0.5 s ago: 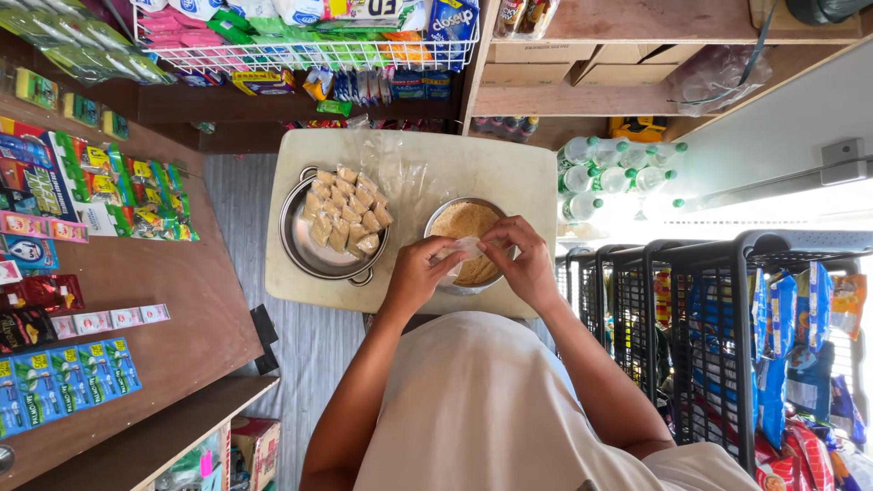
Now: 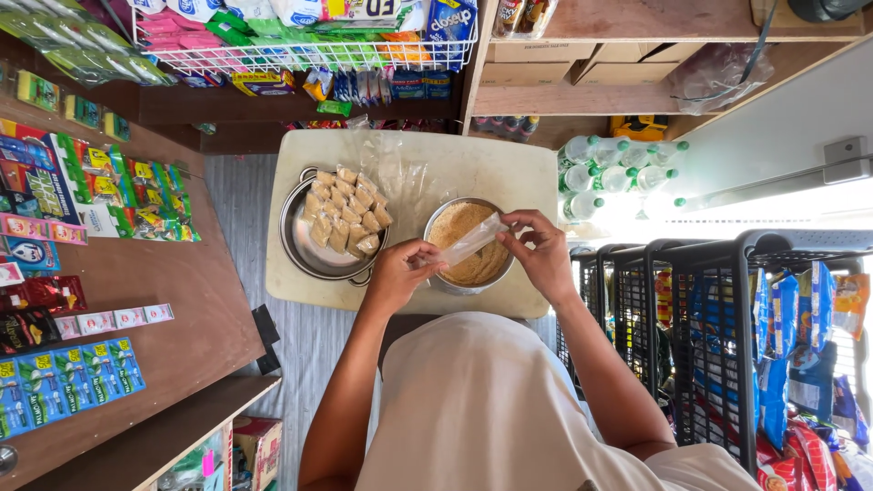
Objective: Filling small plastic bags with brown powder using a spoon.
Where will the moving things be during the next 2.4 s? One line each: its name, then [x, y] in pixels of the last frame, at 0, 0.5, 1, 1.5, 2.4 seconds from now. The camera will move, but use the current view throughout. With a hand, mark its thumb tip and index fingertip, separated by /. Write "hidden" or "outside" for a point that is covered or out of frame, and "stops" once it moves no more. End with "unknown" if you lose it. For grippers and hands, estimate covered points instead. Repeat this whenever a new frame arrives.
left hand: [446, 266]/[438, 254] [441, 267]/[434, 255] [425, 278]/[418, 269] [419, 280]/[411, 272] [454, 291]/[437, 238]
right hand: [499, 237]/[503, 220] [490, 240]/[496, 231] [506, 228]/[508, 224] [498, 236]/[500, 232] [485, 245]/[483, 238]

